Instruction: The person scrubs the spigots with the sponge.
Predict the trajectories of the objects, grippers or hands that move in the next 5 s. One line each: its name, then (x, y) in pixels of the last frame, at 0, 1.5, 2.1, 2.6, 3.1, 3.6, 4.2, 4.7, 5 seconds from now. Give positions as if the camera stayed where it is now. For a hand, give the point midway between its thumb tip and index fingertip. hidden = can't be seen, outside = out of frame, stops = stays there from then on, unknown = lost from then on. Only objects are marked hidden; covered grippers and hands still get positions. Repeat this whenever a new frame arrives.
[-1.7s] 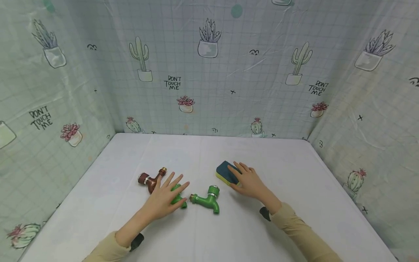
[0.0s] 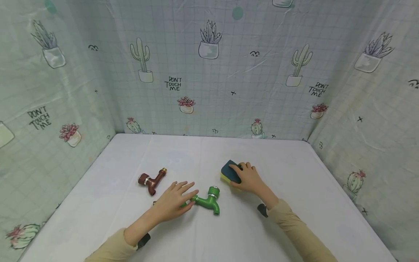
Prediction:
blue and yellow sponge: (233, 173) (256, 195) (253, 198) (253, 197) (250, 195) (242, 192) (230, 192) (226, 186) (226, 180)
green plastic spigot: (209, 202) (209, 202) (211, 203) (214, 201) (215, 196) (215, 187) (215, 193) stops
left hand: (194, 198) (212, 201) (214, 203) (216, 201) (217, 193) (213, 182) stops
right hand: (229, 174) (252, 197) (250, 199) (249, 199) (246, 197) (238, 196) (224, 198) (219, 192) (220, 185)

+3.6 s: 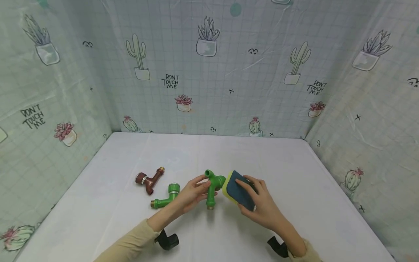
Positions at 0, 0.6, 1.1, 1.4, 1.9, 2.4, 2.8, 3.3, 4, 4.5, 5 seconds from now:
blue and yellow sponge: (240, 191) (228, 191) (224, 185) (225, 178) (229, 181) (227, 190) (230, 181) (231, 184) (239, 184) (237, 185) (233, 176)
green plastic spigot: (213, 186) (213, 192) (212, 194) (212, 195) (216, 198) (214, 193) (214, 194) (212, 191) (213, 185) (214, 187) (217, 193)
left hand: (211, 180) (210, 179) (208, 178) (208, 179) (210, 179) (208, 176) (208, 178) (206, 176) (208, 175) (210, 181) (214, 189)
right hand: (236, 194) (223, 197) (217, 190) (218, 183) (222, 188) (219, 199) (222, 188) (225, 193) (235, 195) (229, 193) (226, 182)

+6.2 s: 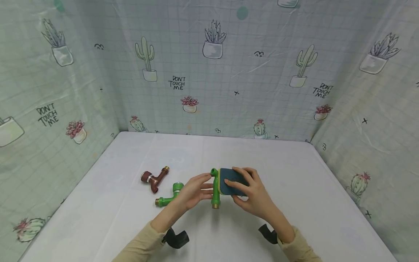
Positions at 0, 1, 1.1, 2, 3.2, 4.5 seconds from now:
green plastic spigot: (216, 186) (215, 181) (215, 180) (215, 178) (219, 179) (218, 175)
right hand: (227, 189) (223, 188) (223, 188) (230, 192) (232, 181) (233, 190)

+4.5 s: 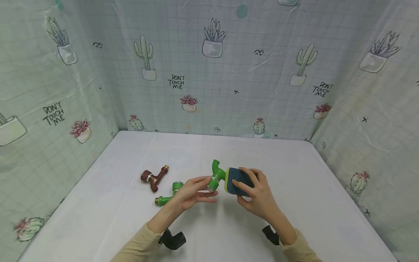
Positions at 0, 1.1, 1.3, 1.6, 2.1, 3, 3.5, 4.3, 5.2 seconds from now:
blue and yellow sponge: (242, 182) (243, 176) (237, 182) (240, 177) (247, 172) (248, 180) (245, 175) (244, 180) (244, 181)
right hand: (233, 190) (235, 183) (231, 189) (233, 184) (240, 177) (241, 186) (243, 181) (238, 188) (237, 189)

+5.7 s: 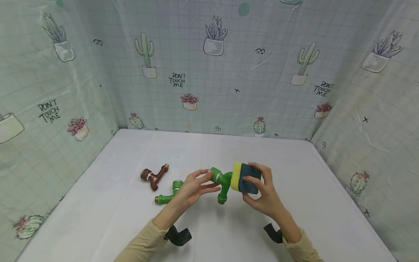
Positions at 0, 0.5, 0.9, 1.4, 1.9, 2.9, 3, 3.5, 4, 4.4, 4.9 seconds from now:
blue and yellow sponge: (246, 178) (250, 180) (245, 181) (248, 178) (247, 181) (237, 180) (237, 180) (240, 182) (237, 190) (239, 182) (238, 182)
green plastic spigot: (225, 182) (223, 183) (223, 185) (222, 186) (221, 185) (221, 191) (219, 190) (217, 187) (216, 181) (216, 188) (215, 189)
left hand: (211, 173) (212, 174) (211, 176) (210, 175) (209, 173) (221, 185) (221, 187) (218, 184) (215, 180) (216, 188) (215, 189)
right hand: (241, 186) (245, 187) (241, 189) (243, 186) (242, 187) (232, 185) (232, 184) (233, 189) (231, 199) (233, 189) (232, 188)

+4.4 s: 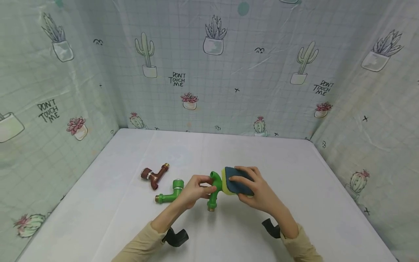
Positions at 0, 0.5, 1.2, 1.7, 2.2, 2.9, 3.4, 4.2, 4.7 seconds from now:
blue and yellow sponge: (239, 181) (238, 181) (241, 185) (242, 180) (242, 182) (242, 187) (241, 190) (239, 185) (242, 183)
green plastic spigot: (216, 187) (215, 188) (217, 179) (218, 186) (221, 180) (217, 183) (215, 180) (216, 187) (216, 182)
left hand: (216, 187) (214, 188) (214, 177) (215, 182) (215, 178) (208, 170) (211, 173) (215, 180) (212, 174)
right hand: (232, 188) (232, 187) (234, 194) (236, 188) (236, 190) (234, 197) (233, 199) (233, 190) (240, 186)

